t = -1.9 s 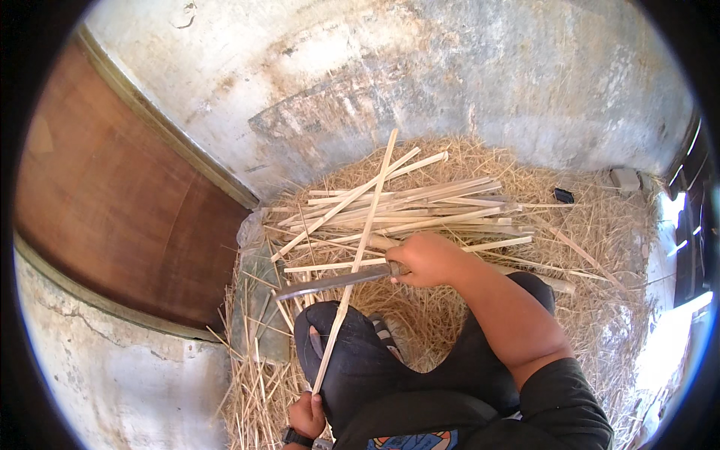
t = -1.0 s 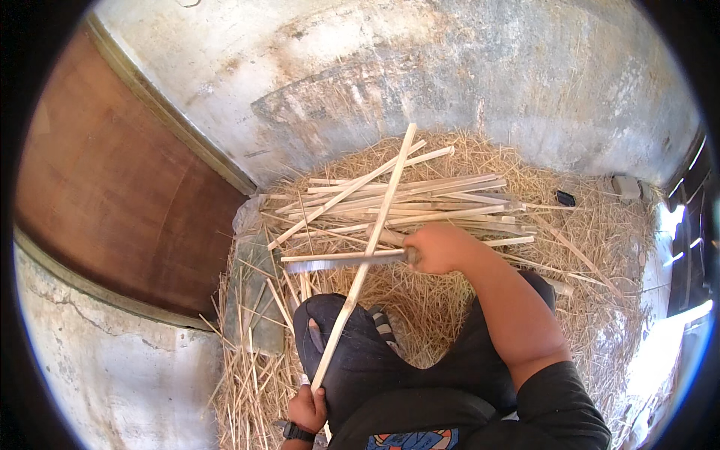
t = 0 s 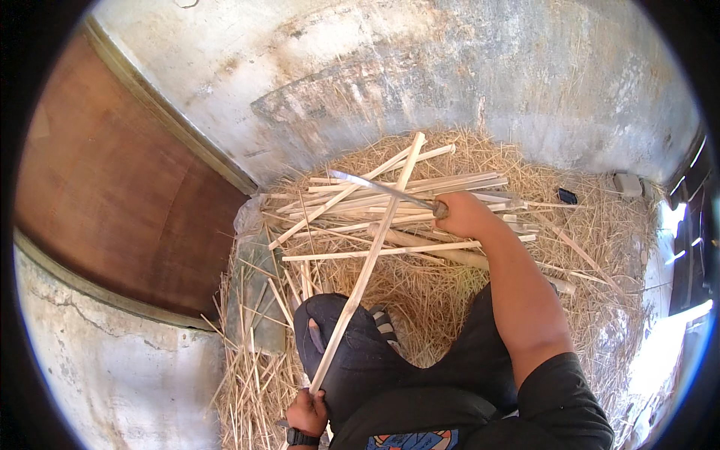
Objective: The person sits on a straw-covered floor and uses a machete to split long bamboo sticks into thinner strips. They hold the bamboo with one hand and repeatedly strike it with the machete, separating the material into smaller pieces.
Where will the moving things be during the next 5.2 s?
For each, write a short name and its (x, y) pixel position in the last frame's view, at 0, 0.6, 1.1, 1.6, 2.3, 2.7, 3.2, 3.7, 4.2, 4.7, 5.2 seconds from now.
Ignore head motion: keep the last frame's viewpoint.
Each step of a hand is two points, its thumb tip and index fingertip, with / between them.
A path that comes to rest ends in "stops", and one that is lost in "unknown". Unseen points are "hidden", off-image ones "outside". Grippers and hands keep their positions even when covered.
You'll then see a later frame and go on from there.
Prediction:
machete with wooden handle: (389, 191) (367, 203) (371, 201) (361, 219) (349, 281) (343, 254) (369, 205) (375, 190) (360, 239) (372, 228) (380, 213)
long pale bamboo strip: (369, 263) (361, 256) (367, 253) (364, 253) (365, 254) (360, 250) (357, 247) (345, 249) (369, 255) (377, 256) (377, 256)
left hand: (318, 395)/(309, 394) (319, 389)/(311, 393) (316, 386)/(309, 391) (307, 386)/(306, 396) (307, 385)/(307, 398) (307, 386)/(309, 399) (307, 384)/(312, 399) (306, 385)/(315, 394) (310, 378)/(314, 397) stops
right hand: (430, 233)/(433, 222) (423, 232)/(420, 223) (426, 231)/(425, 222) (420, 242)/(418, 229) (414, 266)/(415, 250) (407, 264)/(408, 249) (413, 245)/(422, 230) (414, 238)/(424, 224) (409, 263)/(413, 247) (424, 254)/(428, 241) (426, 248)/(429, 235)

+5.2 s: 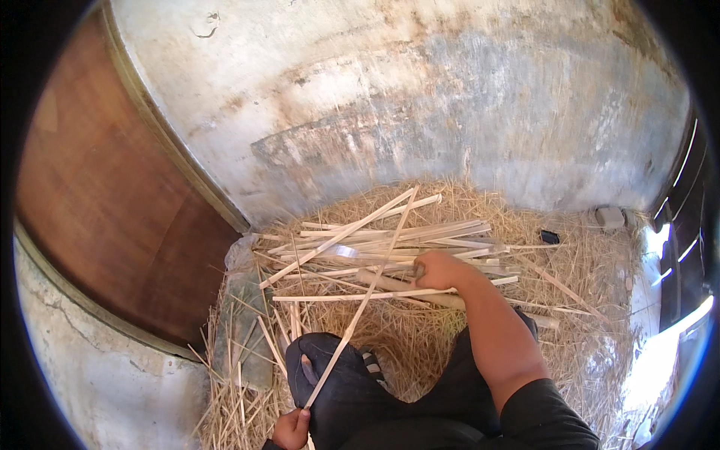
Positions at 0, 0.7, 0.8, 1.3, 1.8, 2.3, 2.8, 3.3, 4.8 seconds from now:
machete with wooden handle: (371, 259) (348, 283) (345, 322) (344, 324) (349, 315) (340, 317) (341, 315) (347, 319) (364, 291)
long pale bamboo strip: (367, 298) (367, 296) (368, 298) (367, 297) (367, 295) (359, 291) (353, 293) (363, 295) (369, 297)
right hand: (414, 291)/(417, 279) (405, 302)/(411, 288) (403, 315)/(406, 299) (405, 314)/(410, 299) (409, 300)/(411, 287) (406, 291)/(404, 282) (405, 292)/(405, 283) (408, 303)/(408, 293) (423, 298)/(427, 280)

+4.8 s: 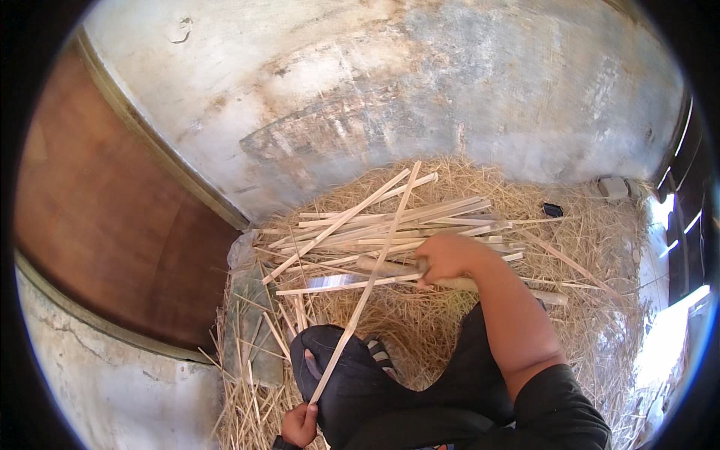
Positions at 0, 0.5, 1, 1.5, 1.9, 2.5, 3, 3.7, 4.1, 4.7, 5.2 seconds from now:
machete with wooden handle: (362, 279) (362, 261) (385, 223) (397, 201) (361, 266) (359, 246) (357, 244) (373, 262) (341, 307) (344, 276) (372, 275)
long pale bamboo strip: (370, 285) (364, 282) (364, 285) (364, 285) (329, 297) (342, 293) (345, 290) (361, 292) (363, 290) (354, 284) (381, 284)
left hand: (314, 406)/(314, 418) (314, 406)/(314, 418) (316, 407)/(315, 415) (321, 407)/(314, 416) (313, 420)/(306, 425) (310, 423)/(307, 427) (313, 419)/(309, 427) (320, 417)/(316, 425) (321, 416)/(315, 426) (320, 413)/(321, 420) (325, 410)/(325, 416)
right hand: (424, 282)/(427, 264) (418, 280)/(423, 263) (423, 261)/(430, 250) (427, 251)/(432, 242) (417, 278)/(420, 264) (414, 269)/(418, 255) (409, 276)/(411, 261) (417, 284)/(420, 266) (402, 312)/(402, 289) (403, 287)/(403, 266) (428, 284)/(429, 266)

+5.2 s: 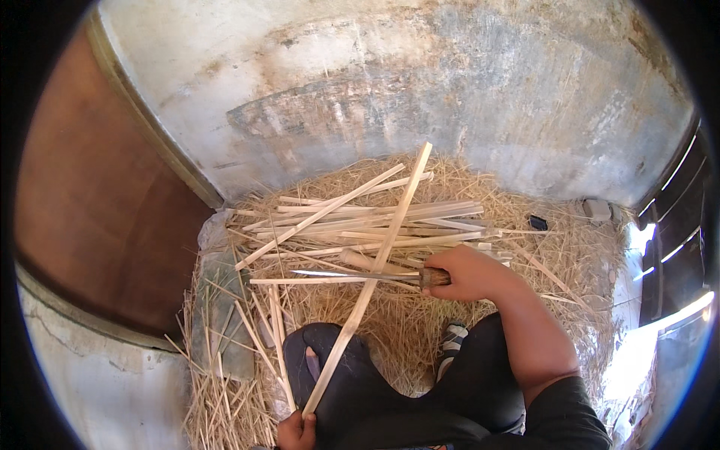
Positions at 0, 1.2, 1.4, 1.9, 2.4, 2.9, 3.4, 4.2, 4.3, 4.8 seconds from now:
machete with wooden handle: (371, 276) (359, 238) (333, 302) (323, 305) (331, 261) (344, 243) (349, 238) (329, 317) (361, 213) (359, 218)
long pale bamboo strip: (371, 282) (356, 298) (357, 286) (346, 283) stops
left hand: (311, 415)/(309, 419) (300, 438)/(296, 440) (304, 423)/(298, 429) (305, 416)/(299, 425) stops
right hand: (432, 291)/(432, 271) (416, 258)/(412, 244) (404, 294)/(394, 284) (397, 293)/(395, 284) (396, 276)/(394, 264) (410, 265)/(406, 255) (407, 267)/(402, 257) (398, 289)/(395, 279) (410, 254)/(411, 243) (412, 262)/(413, 251)

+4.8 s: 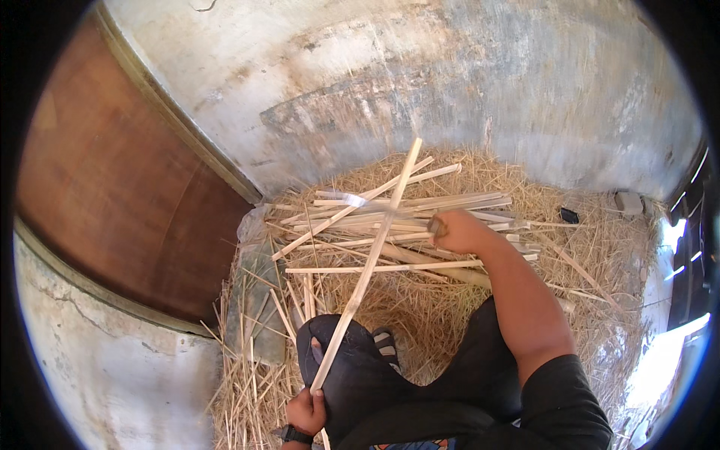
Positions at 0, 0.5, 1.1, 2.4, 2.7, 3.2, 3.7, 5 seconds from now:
machete with wooden handle: (381, 208) (380, 219) (391, 199) (348, 293) (380, 218) (372, 235) (393, 212) (363, 279)
long pale bamboo strip: (369, 268) (366, 264) (366, 267) (364, 269) (377, 264) (362, 280) (372, 291) (370, 288)
left hand: (320, 392)/(315, 401) (320, 392)/(315, 401) (320, 392)/(315, 399) (319, 392)/(314, 398) (320, 392)/(315, 399) (309, 407)/(313, 421) (312, 406)/(310, 417) (318, 411)/(313, 415)
right hand: (431, 250)/(434, 240) (430, 257)/(430, 246) (432, 244)/(434, 233) (414, 283)/(406, 274) (441, 240)/(438, 231) (431, 250)/(429, 241) (437, 254)/(437, 243) (425, 278)/(422, 264)

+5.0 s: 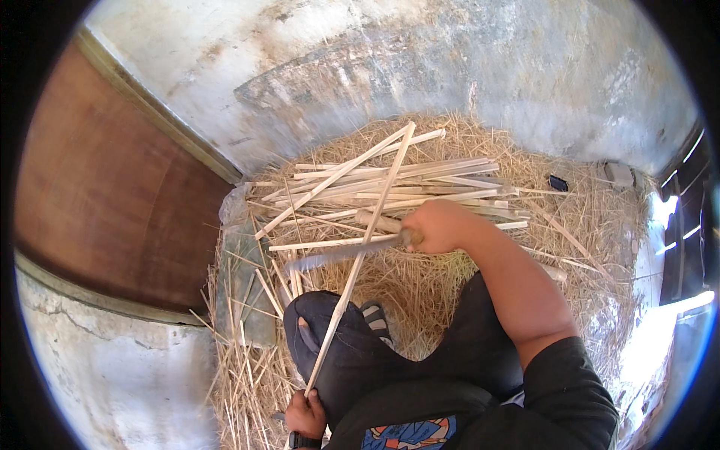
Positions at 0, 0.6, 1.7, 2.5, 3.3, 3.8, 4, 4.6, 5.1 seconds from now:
machete with wooden handle: (350, 251) (345, 288) (351, 267) (369, 185) (341, 303) (338, 296) (373, 185) (368, 188) (352, 241)
right hand: (416, 248)/(412, 232) (408, 261)/(404, 250) (415, 252)/(414, 236) (418, 226)/(416, 210) (404, 263)/(400, 252) (407, 259)/(395, 251) (424, 212)/(416, 202) (417, 215)/(414, 207) (411, 239)/(411, 227)

